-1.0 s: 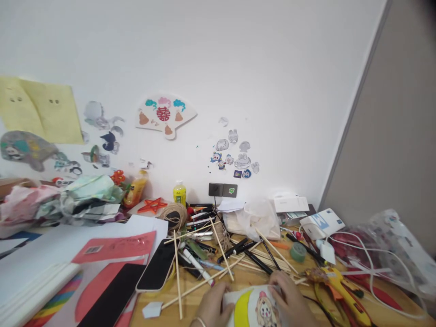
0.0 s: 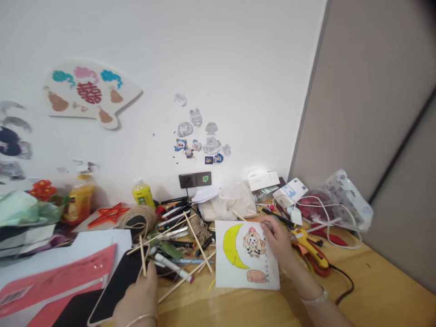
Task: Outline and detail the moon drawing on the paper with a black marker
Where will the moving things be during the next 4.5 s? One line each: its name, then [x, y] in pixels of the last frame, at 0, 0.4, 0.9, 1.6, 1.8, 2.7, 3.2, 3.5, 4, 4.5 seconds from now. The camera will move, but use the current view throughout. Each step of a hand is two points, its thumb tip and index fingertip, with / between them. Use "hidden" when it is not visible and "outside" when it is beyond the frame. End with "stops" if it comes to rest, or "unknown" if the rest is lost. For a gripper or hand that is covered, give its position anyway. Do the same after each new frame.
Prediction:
paper with yellow moon drawing: [247, 254] [258, 243] [248, 278] [226, 264] [218, 257] [222, 255] [219, 255] [218, 253] [221, 256] [217, 252]
square wooden stick frame: [174, 256] [187, 243] [211, 267] [225, 268] [216, 261] [220, 264] [218, 264] [215, 262] [219, 266] [215, 263]
left hand: [145, 283]/[154, 263] [160, 263]/[153, 247] [194, 271]/[191, 254] [196, 274]/[194, 260] [190, 271]/[187, 257] [191, 271]/[192, 261] [189, 270]/[189, 264] [187, 269]/[187, 263] [189, 271]/[192, 264] [185, 270]/[189, 263]
right hand: [263, 224]/[259, 225] [274, 220]/[275, 219] [261, 229]/[262, 227] [254, 224]/[256, 214] [249, 232]/[246, 234] [246, 235]/[248, 234] [242, 240]/[239, 236] [243, 238]/[241, 233] stops

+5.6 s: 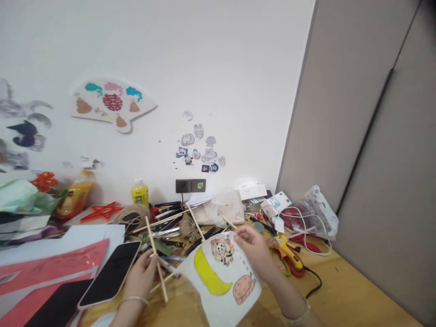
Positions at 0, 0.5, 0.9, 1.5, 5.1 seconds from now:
paper with yellow moon drawing: [221, 275] [215, 317] [221, 323] [228, 312] [231, 292]
black marker: hidden [228, 246] [228, 246] [253, 245] [258, 249]
black marker cap: hidden hidden hidden [247, 221] [205, 297]
left hand: [160, 251]/[159, 249] [165, 259]/[161, 246] [170, 263]/[171, 252] outside/[222, 295] [207, 315]/[208, 284]
right hand: [233, 238]/[234, 239] [247, 288]/[235, 276] [240, 252]/[233, 248] [253, 250]/[250, 257] [260, 243]/[253, 233]

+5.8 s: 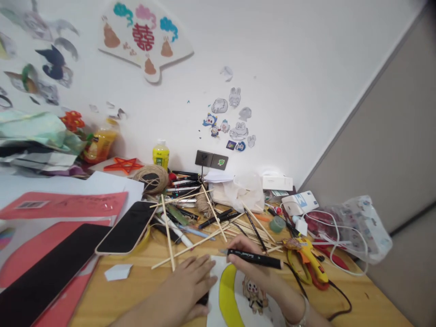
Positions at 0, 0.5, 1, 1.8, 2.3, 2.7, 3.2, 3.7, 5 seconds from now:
black marker: [253, 259] [243, 254] [244, 262] stops
black marker cap: [203, 299] [198, 288] stops
left hand: [207, 315]/[221, 280] [201, 305]/[215, 269] [201, 301]/[217, 268] [200, 301]/[217, 267] [200, 307]/[218, 273] [201, 308]/[218, 275] [198, 309]/[218, 275] stops
right hand: [231, 256]/[229, 251] [223, 253]/[228, 260] [221, 257]/[223, 265] [222, 257]/[224, 266] [222, 257]/[223, 267] stops

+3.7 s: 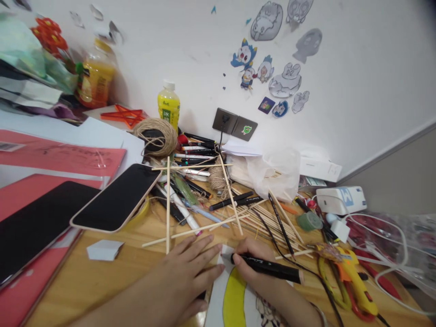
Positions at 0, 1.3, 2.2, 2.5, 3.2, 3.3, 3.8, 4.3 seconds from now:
black marker: [266, 267] [267, 268] [267, 267] [266, 266] [264, 276] [265, 273] stops

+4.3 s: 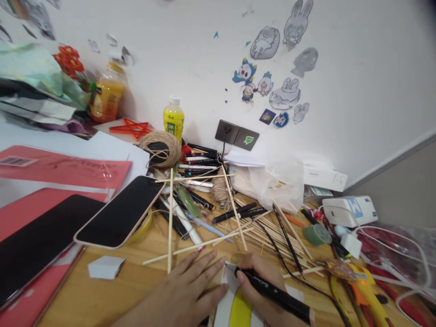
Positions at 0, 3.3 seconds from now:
black marker: [271, 292] [277, 286]
left hand: outside/[236, 289] outside/[231, 308]
right hand: [239, 271]/[235, 276] [243, 266]/[245, 278]

